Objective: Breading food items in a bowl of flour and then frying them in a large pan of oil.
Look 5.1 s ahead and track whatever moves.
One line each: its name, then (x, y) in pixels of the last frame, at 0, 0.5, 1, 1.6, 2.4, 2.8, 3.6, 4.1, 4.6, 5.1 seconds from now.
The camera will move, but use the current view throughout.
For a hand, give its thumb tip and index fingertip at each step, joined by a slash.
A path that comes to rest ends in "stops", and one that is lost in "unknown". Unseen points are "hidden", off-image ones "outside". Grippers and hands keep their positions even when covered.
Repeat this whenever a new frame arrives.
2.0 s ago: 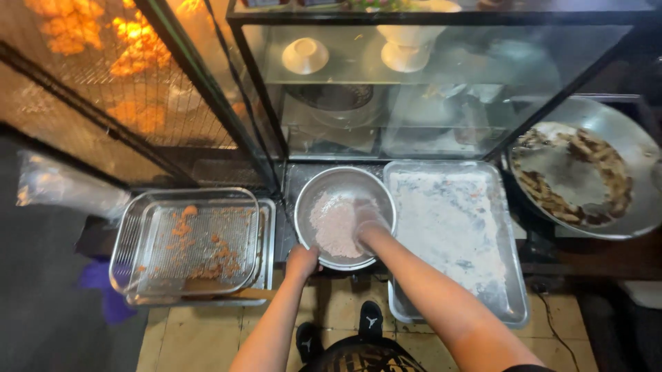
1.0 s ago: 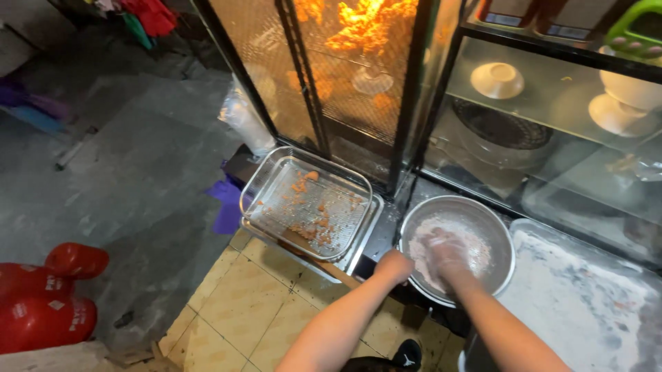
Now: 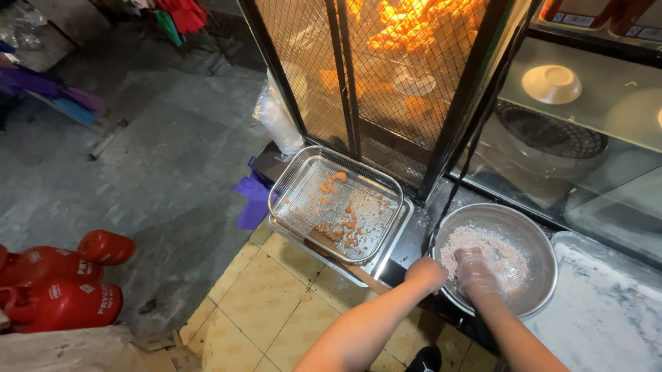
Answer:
round metal sieve: (494, 260) (495, 255) (494, 251) (492, 251) (492, 253) (489, 250) (483, 253) (483, 264) stops
clear plastic glove: (474, 271) (478, 265) (480, 263) (504, 246) (508, 253) (474, 256) (467, 273) (486, 266) (476, 271) (479, 269)
left hand: (442, 272)/(437, 285) (445, 266)/(435, 269) (446, 261)/(435, 262) (441, 262)/(430, 263) (443, 265)/(432, 265) (441, 266)/(431, 270) (433, 266)/(425, 267) (435, 270)/(424, 275) (433, 275)/(423, 278) (435, 275)/(427, 280)
right hand: (464, 267)/(457, 255) (468, 264)/(459, 250) (470, 263)/(461, 248) (482, 236)/(483, 222) (491, 238)/(483, 233) (449, 265)/(451, 233) (459, 273)/(454, 260) (463, 273)/(466, 258) (450, 284)/(458, 245) (454, 285)/(459, 245)

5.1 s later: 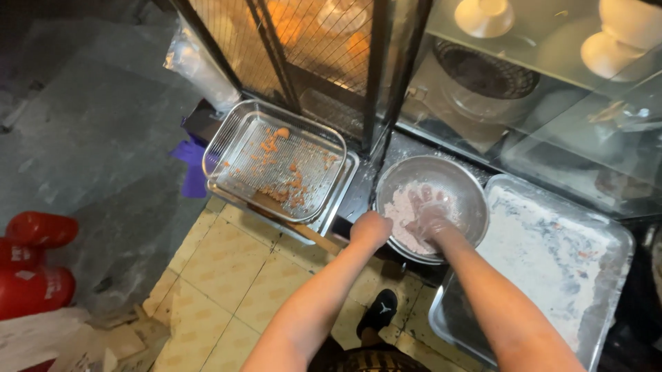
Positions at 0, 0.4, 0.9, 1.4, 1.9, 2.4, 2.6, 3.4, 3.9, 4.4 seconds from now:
round metal sieve: (431, 208) (433, 210) (432, 211) (431, 207) (426, 206) (407, 204) (404, 205) (431, 213) stops
left hand: (386, 222)/(380, 227) (388, 224)/(383, 235) (388, 226)/(380, 235) (385, 221)/(377, 231) (384, 222)/(376, 230) (367, 218)/(357, 224) (365, 219)/(354, 227) (386, 226)/(379, 233) (388, 228)/(385, 237) (388, 225)/(385, 237)
right hand: (406, 229)/(410, 191) (407, 232)/(414, 194) (405, 232)/(414, 194) (404, 230)/(412, 190) (404, 228)/(413, 186) (410, 221)/(420, 184) (414, 221)/(425, 184) (405, 226)/(413, 189) (410, 225)/(413, 194) (418, 225)/(417, 195)

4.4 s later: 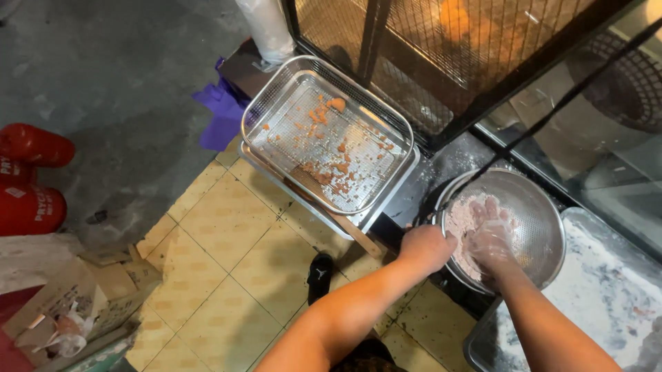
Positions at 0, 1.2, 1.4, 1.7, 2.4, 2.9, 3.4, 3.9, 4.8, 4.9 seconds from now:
round metal sieve: (503, 230) (503, 236) (507, 236) (509, 233) (503, 239) (503, 234) (499, 242) (496, 239) (482, 227) (492, 227)
clear plastic glove: (490, 234) (490, 235) (491, 234) (491, 232) (498, 242) (458, 230) (469, 250) (457, 233) (459, 245) (462, 241)
left hand: (450, 235)/(439, 246) (453, 237)/(436, 245) (455, 237)/(438, 246) (455, 236)/(439, 242) (444, 233)/(435, 242) (444, 228)/(435, 235) (441, 240)/(431, 246) (437, 239)/(424, 245) (422, 226)/(404, 224) (428, 226)/(411, 220)
right hand: (468, 235)/(474, 203) (466, 234)/(476, 202) (467, 235)/(477, 203) (470, 235)/(479, 201) (483, 249)/(489, 229) (443, 224)/(450, 214) (457, 242)/(461, 230) (464, 245)/(470, 221) (464, 241)/(460, 225) (466, 237)/(464, 222)

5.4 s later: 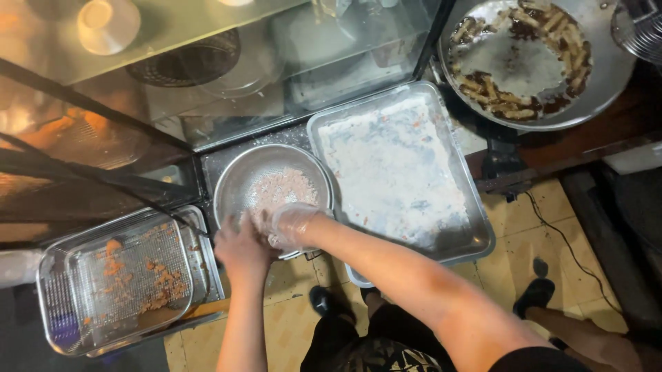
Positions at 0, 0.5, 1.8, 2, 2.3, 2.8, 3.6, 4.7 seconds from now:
clear plastic glove: (290, 224) (276, 226) (274, 201) (274, 201) (274, 201) (274, 201) (271, 193) (279, 193)
left hand: (257, 237)/(248, 218) (241, 233)/(240, 226) (401, 190)/(394, 181) (428, 181)/(420, 172) (427, 179)/(418, 168) (306, 217)/(299, 207) (268, 234)/(260, 226) (288, 213)/(288, 209)
right hand: (273, 238)/(275, 233) (297, 228)/(289, 222) (492, 152)/(481, 150) (507, 149)/(496, 148) (493, 153)/(483, 153) (369, 181)/(365, 177) (289, 197)/(281, 190) (312, 198)/(300, 194)

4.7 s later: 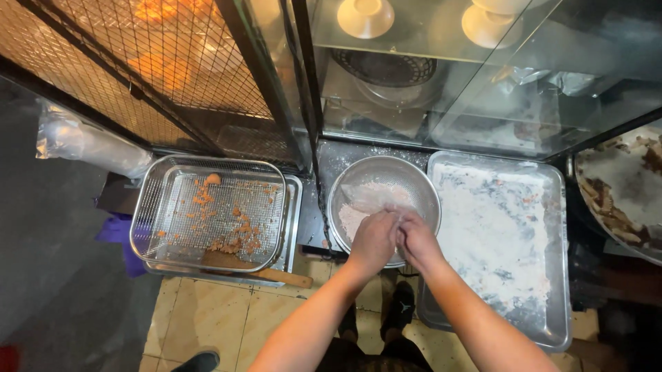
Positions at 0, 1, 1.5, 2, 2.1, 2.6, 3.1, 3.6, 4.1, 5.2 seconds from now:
clear plastic glove: (376, 202) (395, 210) (403, 220) (400, 238) (401, 238) (397, 212) (384, 197) (381, 203) stops
left hand: (397, 225)/(397, 221) (397, 242)/(396, 234) (411, 259)/(405, 259) (368, 214)/(369, 203) (364, 216)/(364, 215) (353, 214)/(349, 193) (408, 216)/(404, 217) (427, 227)/(422, 225) (454, 236)/(446, 235) (507, 256)/(501, 249)
right hand: (399, 220)/(388, 211) (405, 201)/(386, 205) (407, 186)/(393, 185) (374, 212)/(369, 228) (378, 221)/(375, 227) (459, 212)/(449, 207) (475, 217)/(472, 228) (480, 223)/(485, 241) (508, 231)/(510, 250) (564, 277)/(554, 283)

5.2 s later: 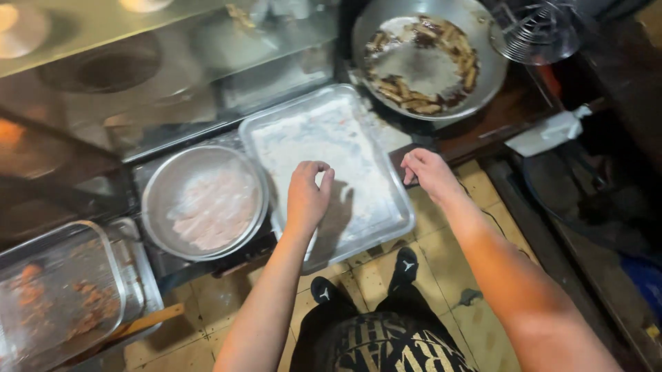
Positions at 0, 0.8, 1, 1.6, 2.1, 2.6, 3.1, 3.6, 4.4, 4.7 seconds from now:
wire skimmer with wooden handle: (536, 29) (536, 29) (536, 29) (512, 36) (602, 17) (494, 36) (470, 47) (508, 37) (457, 53) (458, 41)
left hand: (331, 172)/(326, 170) (499, 131)/(493, 120) (524, 123)/(518, 110) (521, 124)/(518, 111) (512, 126)/(507, 113) (465, 153)/(459, 140) (424, 165)/(416, 152) (420, 169)/(414, 155) (414, 167)/(406, 154) (407, 167)/(398, 156)
right hand: (407, 156)/(404, 166) (597, 90)/(592, 99) (629, 73)/(633, 70) (626, 64)/(635, 49) (623, 88)/(624, 66) (504, 92)/(509, 77) (493, 125)/(499, 104) (512, 103)/(515, 88) (461, 126)/(457, 123) (460, 114)/(457, 108)

